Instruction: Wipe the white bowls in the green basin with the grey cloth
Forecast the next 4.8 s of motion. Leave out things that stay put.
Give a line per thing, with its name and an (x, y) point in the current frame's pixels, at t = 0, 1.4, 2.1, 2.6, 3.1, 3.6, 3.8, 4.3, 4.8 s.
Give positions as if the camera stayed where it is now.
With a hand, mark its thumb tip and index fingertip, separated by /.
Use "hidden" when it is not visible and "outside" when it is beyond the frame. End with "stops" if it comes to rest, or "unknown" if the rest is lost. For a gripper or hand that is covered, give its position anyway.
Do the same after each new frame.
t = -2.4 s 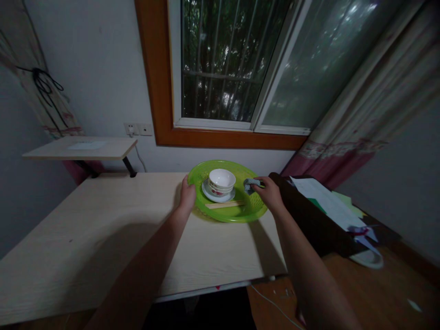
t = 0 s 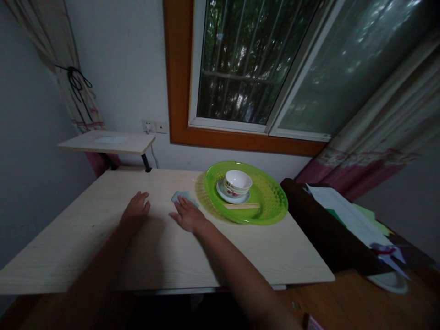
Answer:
grey cloth: (184, 199) (196, 212) (197, 201) (200, 205) (174, 184) (193, 216) (199, 221) (177, 221) (205, 197)
left hand: (149, 202)/(150, 196) (147, 205)/(150, 196) (149, 204)/(152, 196) (205, 225)/(210, 214) (178, 193)/(181, 188) (187, 234)/(195, 223) (193, 236)/(201, 229) (171, 237)/(179, 228) (208, 210)/(211, 208)
right hand: (171, 217)/(176, 203) (183, 234)/(188, 219) (192, 217)/(192, 207) (219, 228)/(211, 223) (218, 227)/(211, 219) (222, 223)/(215, 217) (223, 224)/(217, 218) (226, 226)/(219, 222) (225, 229)/(218, 228)

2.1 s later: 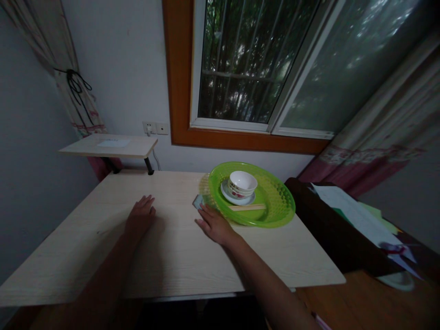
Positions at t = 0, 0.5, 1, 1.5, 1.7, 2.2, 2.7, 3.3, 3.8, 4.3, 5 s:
grey cloth: (201, 204) (205, 207) (176, 186) (198, 219) (204, 225) (182, 225) (208, 199) (218, 228) (176, 232) (170, 188) (207, 200)
left hand: (152, 207)/(155, 200) (210, 228)/(215, 216) (181, 195)/(184, 191) (193, 238)/(200, 226) (199, 240)/(206, 233) (176, 241)/(184, 232) (212, 212)/(215, 210) (212, 242)/(223, 238) (168, 236)/(174, 239) (173, 198)/(176, 192) (209, 212)/(215, 207)
right hand: (197, 221)/(197, 210) (225, 232)/(217, 226) (224, 230)/(217, 222) (228, 226)/(221, 220) (230, 227)/(222, 221) (232, 230)/(225, 225) (232, 233)/(224, 232) (236, 230)/(227, 229) stops

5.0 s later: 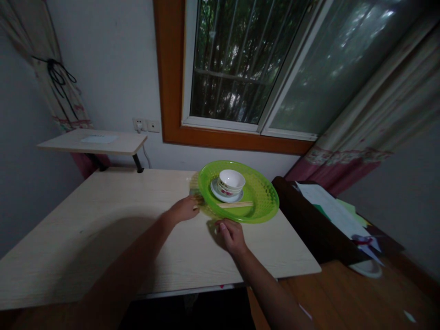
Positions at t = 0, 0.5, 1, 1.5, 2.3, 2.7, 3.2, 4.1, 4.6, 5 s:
grey cloth: (197, 198) (196, 198) (183, 182) (162, 203) (145, 225) (187, 231) (198, 195) (177, 178) (170, 183) (165, 187)
left hand: (199, 209)/(205, 204) (196, 210)/(201, 208) (191, 194)/(193, 187) (165, 218)/(168, 210) (142, 240)/(149, 234) (184, 252)/(191, 240) (200, 204)/(201, 204) (185, 184)/(187, 181) unknown

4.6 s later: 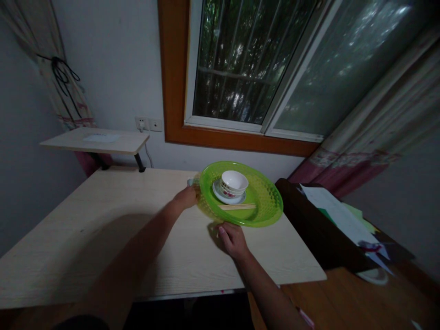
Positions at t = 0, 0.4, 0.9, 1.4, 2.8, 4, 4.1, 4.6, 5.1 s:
grey cloth: (172, 182) (166, 187) (192, 191) (202, 230) (182, 217) (155, 216) (161, 214) (177, 207) (173, 187)
right hand: (220, 228)/(216, 233) (218, 229)/(213, 234) (221, 226)/(215, 230) (224, 226)/(217, 229) (177, 242)/(175, 226) (151, 234)/(148, 231) (162, 230)/(157, 224) (201, 229)/(194, 223) (201, 227)/(195, 223)

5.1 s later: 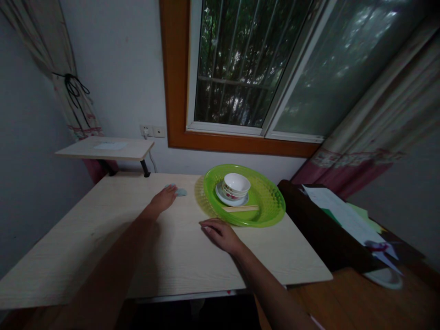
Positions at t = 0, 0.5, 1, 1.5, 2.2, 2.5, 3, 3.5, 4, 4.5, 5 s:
grey cloth: (177, 192) (167, 215) (180, 223) (175, 218) (187, 210) (194, 199) (208, 191) (207, 194) (207, 191) (210, 191) (215, 190)
left hand: (179, 196)/(182, 191) (163, 216)/(169, 210) (171, 221)/(178, 215) (167, 214)/(166, 213) (171, 215)/(170, 217) (175, 197)/(174, 193) (190, 187)/(186, 181) (205, 191)/(204, 191) (205, 191)/(201, 186) (214, 193)/(210, 184) (219, 192)/(214, 182)
right hand: (206, 229)/(200, 226) (204, 227)/(199, 225) (192, 225)/(192, 221) (192, 216)/(193, 216) (204, 190)/(204, 189) (215, 180)/(215, 179) (226, 173)/(226, 170) (213, 191)/(210, 193) (219, 196)/(211, 193) (230, 197)/(223, 195) (233, 196)/(226, 196)

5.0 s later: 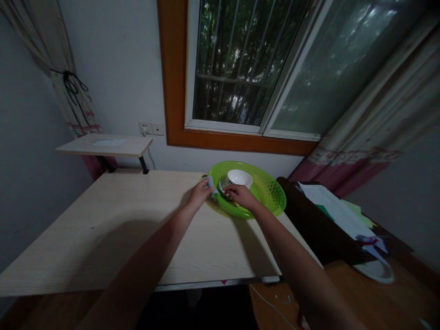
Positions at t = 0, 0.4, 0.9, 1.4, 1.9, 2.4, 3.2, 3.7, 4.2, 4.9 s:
green plastic basin: (247, 191) (246, 191) (246, 191) (246, 191) (246, 191) (246, 191) (246, 191) (245, 190) (228, 191) (198, 197)
grey cloth: (212, 186) (210, 188) (210, 188) (210, 188) (210, 188) (210, 188) (210, 188) (211, 184) (193, 188) (165, 194)
white bowl with floral pattern: (239, 179) (239, 180) (239, 180) (239, 180) (239, 180) (239, 180) (239, 180) (239, 180) (224, 180) (198, 183)
left hand: (216, 188)/(212, 179) (194, 198)/(192, 188) (174, 245)/(181, 216) (183, 242)/(188, 216) (183, 242)/(187, 218) (182, 241)/(187, 217) (193, 202)/(204, 192) (201, 197)/(218, 187) (186, 199)/(198, 190) (153, 197)/(164, 196)
right hand: (229, 192)/(223, 191) (224, 202)/(217, 199) (195, 242)/(191, 217) unknown

